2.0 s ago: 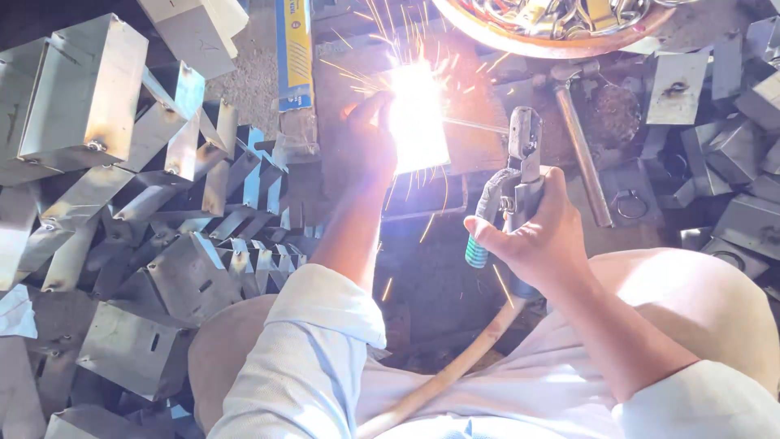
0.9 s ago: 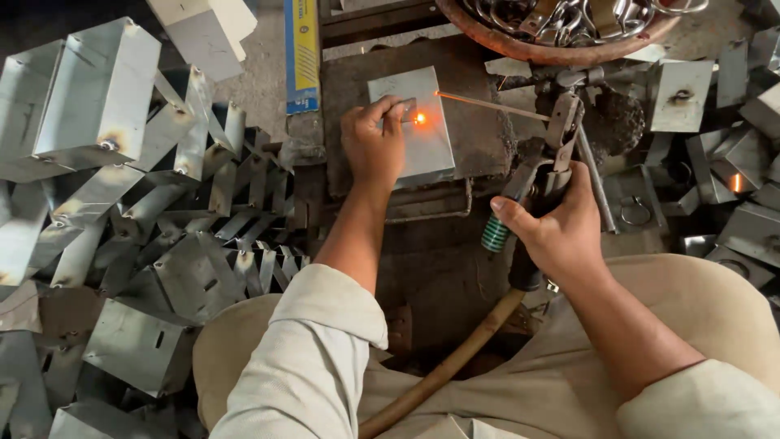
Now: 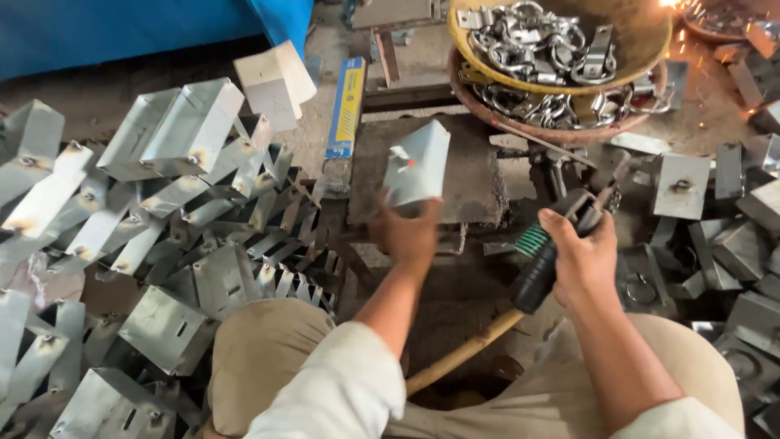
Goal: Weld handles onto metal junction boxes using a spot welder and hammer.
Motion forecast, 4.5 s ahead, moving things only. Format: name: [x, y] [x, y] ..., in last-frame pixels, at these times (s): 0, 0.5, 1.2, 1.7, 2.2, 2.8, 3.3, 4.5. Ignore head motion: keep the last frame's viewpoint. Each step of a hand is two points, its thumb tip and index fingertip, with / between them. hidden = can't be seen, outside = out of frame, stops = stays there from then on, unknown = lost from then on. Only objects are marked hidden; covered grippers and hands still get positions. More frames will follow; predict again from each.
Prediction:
welding electrode holder with cable: [569, 234] [592, 255] [551, 245] [546, 239] [544, 233] [537, 234] [537, 241] [376, 264]
galvanized metal junction box: [417, 166] [415, 167] [441, 189] [445, 181] [444, 181] [437, 178] [426, 185] [426, 185]
steel ring handle with bracket: [400, 156] [409, 191] [435, 183] hidden hidden hidden [428, 181] [428, 181]
left hand: [426, 202]/[394, 186] [370, 205]/[432, 206] [394, 229]/[388, 169] [398, 222]/[392, 163] [395, 220]/[388, 160] [393, 219]/[385, 158] [437, 293]/[433, 253] [447, 374]/[457, 361]
right hand: [548, 213]/[572, 210] [581, 221]/[601, 223] [516, 253]/[551, 223] [513, 247]/[535, 229] [510, 241]/[534, 221] [507, 240]/[526, 220] [527, 247]/[534, 206] [383, 295]/[384, 245]

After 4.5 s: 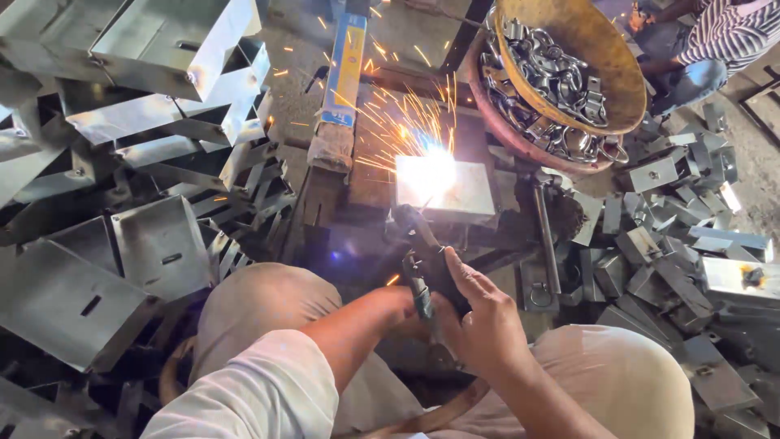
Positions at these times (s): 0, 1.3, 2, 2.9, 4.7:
welding electrode holder with cable: [435, 266] [434, 269] [662, 331] outside hidden
galvanized metal junction box: [445, 189] [445, 189] [445, 189] [719, 179] hidden
steel ring handle with bracket: [447, 191] [447, 191] [447, 191] [728, 190] hidden
left hand: [404, 382]/[410, 370] [433, 343]/[442, 343] [428, 231]/[421, 179] [722, 206]/[776, 148] [120, 329]/[136, 325]
right hand: [436, 299]/[451, 249] [436, 302]/[448, 251] [648, 337]/[654, 316] outside unknown

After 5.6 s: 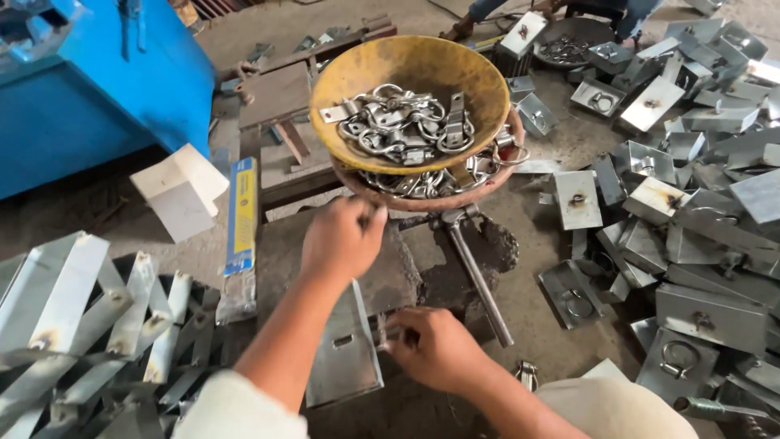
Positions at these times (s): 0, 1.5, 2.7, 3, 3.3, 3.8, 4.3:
welding electrode holder with cable: [762, 421] [762, 421] hidden hidden [738, 405] [575, 280] [428, 312]
galvanized metal junction box: [341, 345] [341, 338] [311, 297] [333, 271] stops
steel ring handle with bracket: [369, 213] [347, 308] [311, 296] [326, 274] [338, 264] [333, 262] [326, 261]
metal-handled hammer: [477, 274] [466, 256] [472, 272] stops
left hand: [385, 213]/[368, 222] [331, 286]/[334, 282] [291, 298]/[283, 307] [352, 338]/[343, 326] [340, 262]/[336, 254] [323, 258]/[320, 254] [316, 256]/[316, 251]
right hand: [392, 347]/[391, 330] [474, 291]/[483, 260] [482, 289]/[499, 260] [700, 314]/[708, 311] [739, 349]/[739, 345] [604, 282]/[581, 262] [412, 317]/[447, 287]

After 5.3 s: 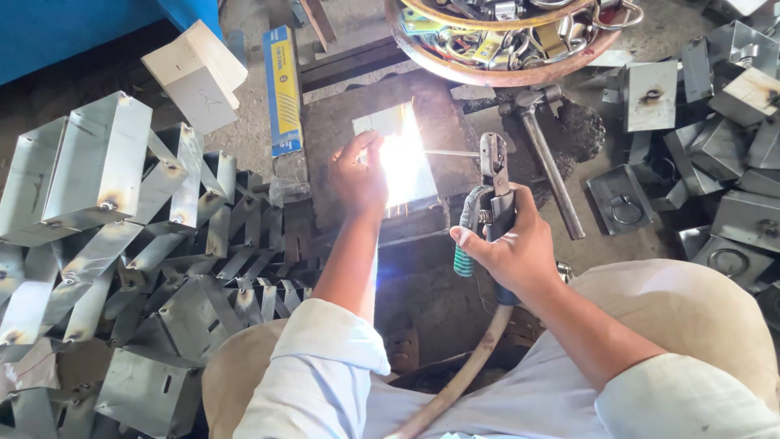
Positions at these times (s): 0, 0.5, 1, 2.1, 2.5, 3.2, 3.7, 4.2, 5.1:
welding electrode holder with cable: [500, 213] [499, 213] [501, 207] [494, 211] [490, 210] [523, 209] [525, 215] [536, 207] [462, 227]
galvanized metal junction box: [396, 159] [396, 159] [396, 159] [396, 159] [396, 159] [396, 159] [380, 165] [352, 161] [387, 174]
steel ring handle with bracket: [390, 149] [390, 147] [390, 150] [392, 146] [391, 146] [387, 154] [376, 146] [354, 187] [382, 162]
left hand: [379, 142]/[375, 137] [379, 140]/[376, 135] [378, 141]/[374, 135] [381, 142]/[377, 134] [380, 142]/[375, 135] [360, 146]/[358, 139] [426, 198]/[354, 178] [315, 220]/[387, 197] [355, 217]/[318, 147]
right hand: [454, 234]/[494, 197] [455, 233]/[493, 196] [459, 227]/[505, 187] [451, 230]/[491, 193] [452, 228]/[491, 192] [494, 195]/[514, 180] [505, 183]/[522, 177] [515, 178]/[532, 171] [453, 223]/[476, 195]

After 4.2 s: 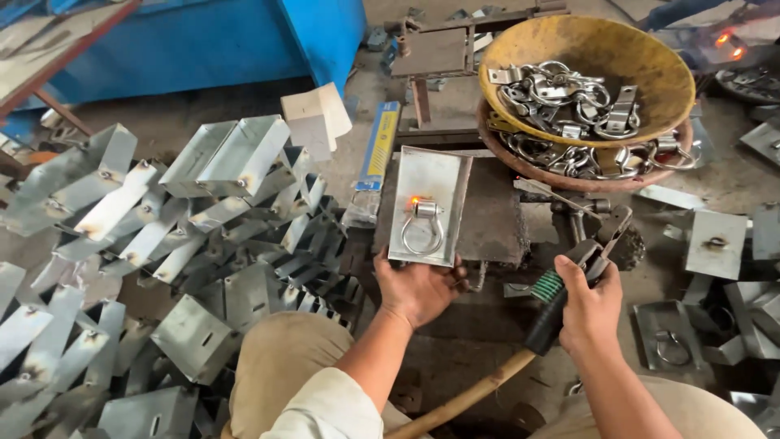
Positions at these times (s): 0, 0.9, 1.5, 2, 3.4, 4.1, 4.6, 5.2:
welding electrode holder with cable: [575, 280] [525, 279] [526, 278] [528, 278] [398, 294] stops
galvanized metal junction box: [428, 205] [451, 226] stops
steel ring handle with bracket: [423, 226] [450, 214] stops
left hand: [383, 242]/[447, 242] [412, 253]/[401, 187] [414, 343]/[419, 314] [415, 343]/[417, 314] [432, 361]/[439, 334] stops
right hand: [564, 260]/[581, 259] [498, 281]/[524, 264] [515, 274]/[526, 263] [510, 277]/[524, 263] [426, 325]/[426, 283] [427, 327]/[429, 286] [430, 325]/[430, 284] [433, 324]/[435, 281]

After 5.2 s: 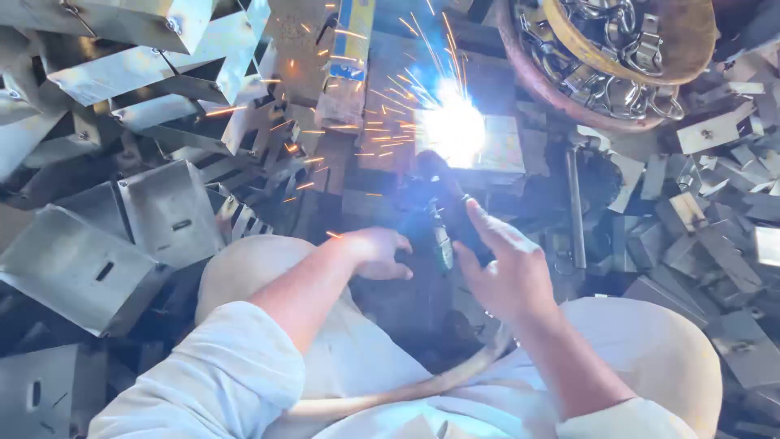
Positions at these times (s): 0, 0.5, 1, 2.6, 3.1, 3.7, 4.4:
welding electrode holder with cable: [453, 210] [710, 274] [666, 394] hidden hidden [680, 404] [680, 404]
galvanized metal junction box: [469, 146] [469, 146] [528, 126] hidden hidden hidden hidden
galvanized metal junction box: [140, 21] [140, 21] [140, 21] [140, 21] [420, 7] [487, 174] [543, 219]
steel ring handle with bracket: [475, 124] [475, 124] [542, 127] hidden hidden hidden hidden
left hand: [408, 278]/[407, 251] [432, 164]/[423, 111] [490, 155]/[540, 79] [224, 42]/outside outside [410, 127]/[416, 125] [689, 84]/[655, 58]
right hand: [459, 247]/[474, 200] [668, 273]/[678, 260] [689, 396]/[671, 390] [534, 201]/[536, 197] [535, 230]/[534, 220] [523, 221]/[527, 206] [509, 232]/[513, 203]

